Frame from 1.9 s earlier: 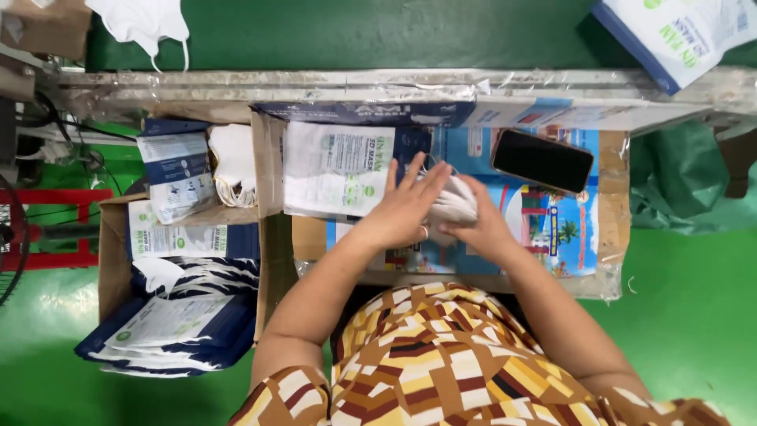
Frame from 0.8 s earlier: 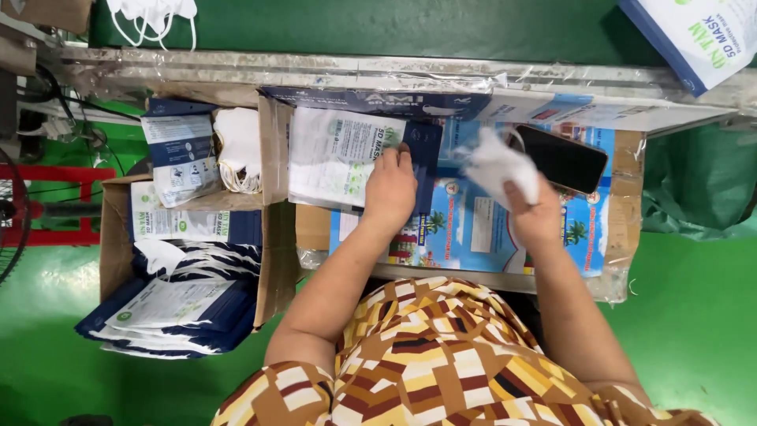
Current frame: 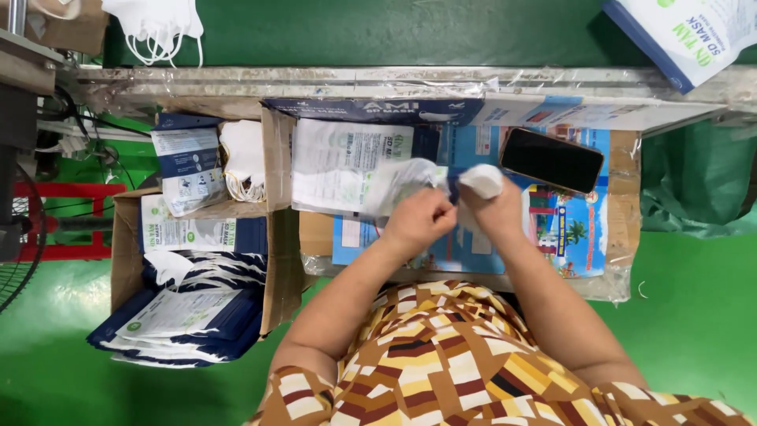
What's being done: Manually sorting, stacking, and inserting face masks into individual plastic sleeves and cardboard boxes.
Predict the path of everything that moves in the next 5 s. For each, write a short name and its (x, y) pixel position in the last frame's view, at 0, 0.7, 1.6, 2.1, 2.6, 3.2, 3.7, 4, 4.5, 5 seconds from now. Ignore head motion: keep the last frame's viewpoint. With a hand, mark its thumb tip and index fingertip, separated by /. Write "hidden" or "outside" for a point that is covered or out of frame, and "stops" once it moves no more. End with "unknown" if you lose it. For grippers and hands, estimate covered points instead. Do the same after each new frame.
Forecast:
white and navy mask pouch: (408, 189) (432, 217) (436, 155) outside stops
stack of white face masks: (154, 19) (154, 19) (154, 19) (154, 19) (154, 19) (154, 19) outside (398, 60) (446, 210) (454, 206)
left hand: (449, 211)/(441, 209) (443, 190)/(441, 186) (385, 165)/(379, 153) (421, 196)/(406, 155) (414, 186)/(407, 157) (409, 163)/(393, 133) outside (384, 104)/(388, 76) (434, 224)/(452, 167) (444, 214)/(453, 182)
right hand: (462, 188)/(469, 178) (455, 230)/(449, 222) (498, 183)/(496, 185) (450, 200)/(448, 191) (456, 193)/(455, 186) (454, 186)/(453, 177) (458, 182)/(457, 174) (474, 162)/(471, 140) (449, 221)/(464, 181) (454, 219)/(448, 200)

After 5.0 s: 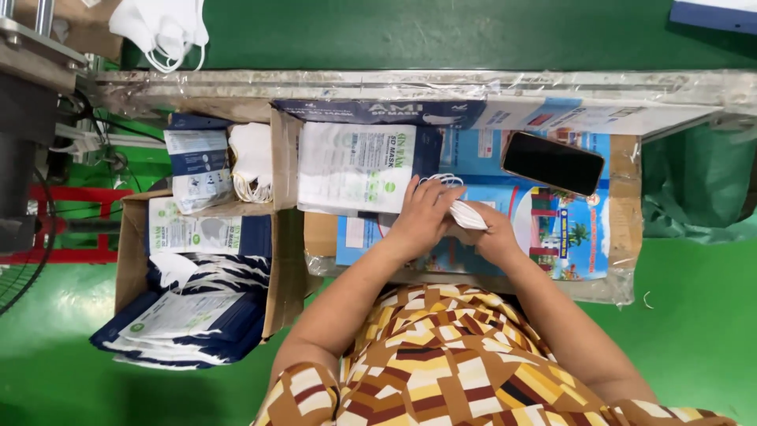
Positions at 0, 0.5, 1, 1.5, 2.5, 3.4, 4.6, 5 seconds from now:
stack of white face masks: (464, 213) (664, 305) (473, 200) (462, 200) hidden hidden hidden hidden
white and navy mask pouch: (367, 168) (369, 167) (366, 169) (407, 165) (439, 227) (729, 12) stops
stack of white face masks: (160, 24) (160, 24) (160, 24) (160, 24) (160, 24) (160, 24) outside (452, 191)
left hand: (452, 222)/(461, 191) (431, 182)/(425, 157) (415, 179)/(410, 158) (443, 202)/(434, 193) (451, 207)/(453, 200) (405, 171)/(397, 149) (298, 35)/(293, 14) (436, 210)/(439, 188)
right hand: (461, 227)/(455, 209) (515, 223)/(512, 221) (489, 221)/(482, 194) (464, 207)/(466, 191) (460, 215)/(463, 194) (455, 208)/(454, 197) (453, 205)/(451, 196) (471, 207)/(475, 176)

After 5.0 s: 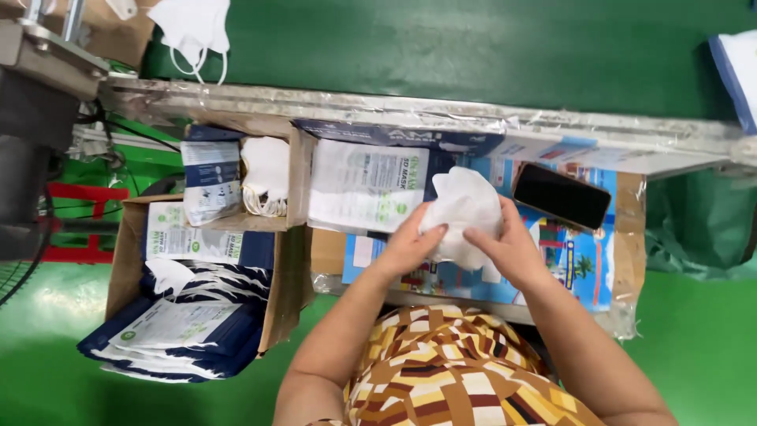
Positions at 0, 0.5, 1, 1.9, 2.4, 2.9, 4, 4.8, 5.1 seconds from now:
stack of white face masks: (461, 213) (481, 227) (487, 240) (500, 219) (500, 228) (508, 268) hidden hidden hidden
white and navy mask pouch: (376, 186) (376, 186) (376, 186) (411, 193) (408, 192) (415, 190) (435, 242) (455, 240) (496, 142)
left hand: (442, 229)/(445, 207) (465, 250)/(471, 189) (451, 241)/(477, 206) (454, 223)/(451, 216) (456, 213)/(454, 207) (461, 204)/(454, 204) (452, 210)/(444, 207) (411, 197)/(407, 194) (383, 188)/(375, 157)
right hand: (478, 228)/(481, 197) (470, 244)/(494, 205) (476, 248)/(476, 227) (509, 236)/(502, 206) (504, 241)/(498, 219) (490, 259)/(489, 240) (459, 259)/(455, 235) (485, 223)/(482, 215) (534, 195)/(530, 193)

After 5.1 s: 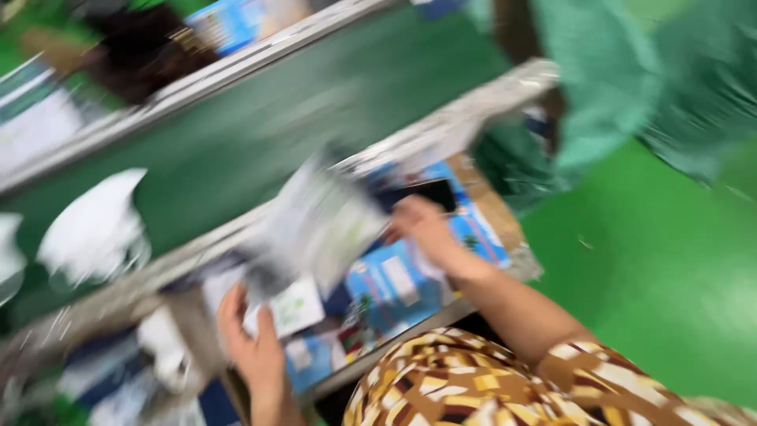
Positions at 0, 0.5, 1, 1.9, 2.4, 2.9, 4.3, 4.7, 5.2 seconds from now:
white and navy mask pouch: (317, 222) (351, 157) stops
stack of white face masks: (95, 231) (106, 261) (269, 266) (356, 317) (386, 272) (351, 335) hidden hidden hidden
white and navy mask pouch: (290, 305) (290, 305) (290, 305) (290, 305) (275, 311) (272, 314) (342, 345) (334, 334) (333, 316)
left hand: (267, 307)/(243, 288) (187, 252)/(124, 237) (282, 275)/(286, 259) (375, 305)/(361, 267) (329, 299)/(309, 280) (327, 291)/(319, 296) (340, 317)/(336, 312) (314, 320)/(310, 316) (285, 314)/(284, 307)
right hand: (391, 230)/(388, 229) (372, 321)/(365, 312) (370, 273)/(357, 244) (378, 320)/(363, 276) (403, 257)/(410, 255) (376, 320)/(366, 302) (362, 318)/(352, 298) (380, 302)/(370, 297) (390, 286)/(385, 283)

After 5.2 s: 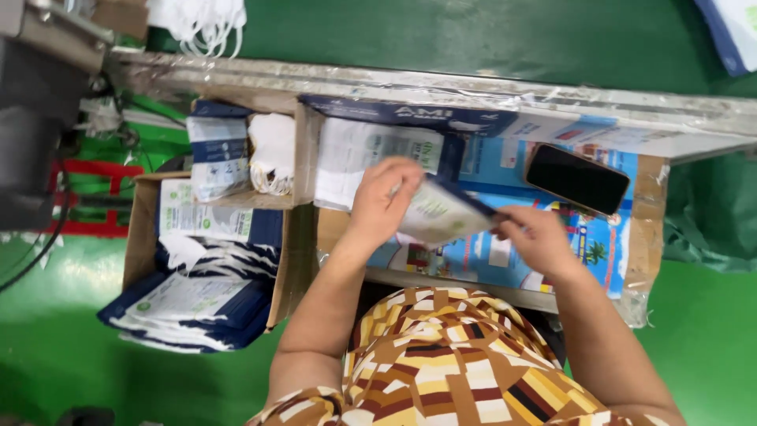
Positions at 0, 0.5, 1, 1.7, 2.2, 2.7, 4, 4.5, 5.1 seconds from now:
white and navy mask pouch: (442, 211) (744, 41) stops
stack of white face masks: (198, 17) (198, 17) outside (491, 195) (488, 201) (531, 202) (485, 215) hidden hidden
white and navy mask pouch: (378, 159) (378, 159) (378, 159) (378, 159) (378, 159) (388, 159) (439, 233) (449, 239) (447, 237)
left hand: (420, 180)/(423, 172) (394, 111)/(386, 89) (315, 15)/outside (452, 227)/(468, 168) (457, 229)/(486, 181) (442, 185)/(437, 159) (460, 205)/(459, 190) (456, 211)/(455, 206) (451, 218)/(450, 213)
right hand: (504, 222)/(500, 215) (480, 202)/(481, 188) (479, 206)/(477, 196) (482, 220)/(503, 185) (481, 221)/(484, 199) (541, 205)/(535, 194) (473, 236)/(466, 226) (476, 228)/(477, 210) (476, 232)/(471, 219)

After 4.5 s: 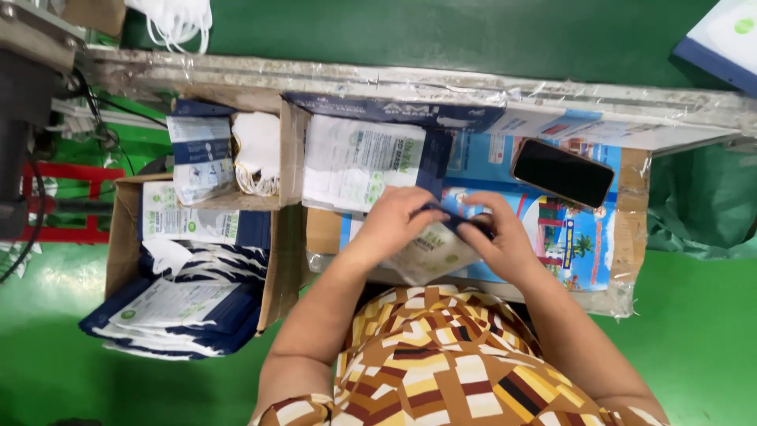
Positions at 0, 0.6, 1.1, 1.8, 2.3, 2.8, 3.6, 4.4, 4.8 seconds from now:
white and navy mask pouch: (433, 245) (430, 243) (545, 112) (662, 13) (662, 13) hidden hidden hidden hidden
stack of white face masks: (172, 14) (172, 14) (172, 14) (172, 14) (172, 14) (172, 14) (322, 10) (455, 194) (475, 179)
left hand: (440, 213)/(439, 208) (435, 220)/(433, 215) (379, 186)/(380, 172) (407, 189)/(400, 167) (405, 187)/(399, 165) (403, 175)/(392, 150) (329, 66)/(328, 47) (430, 211)/(450, 170) (415, 190)/(422, 168)
right hand: (460, 229)/(460, 210) (461, 232)/(455, 220) (548, 164)/(540, 169) (446, 205)/(446, 199) (445, 200)/(444, 194) (446, 192)/(446, 185) (458, 192)/(457, 173) (451, 215)/(464, 176) (479, 197)/(482, 182)

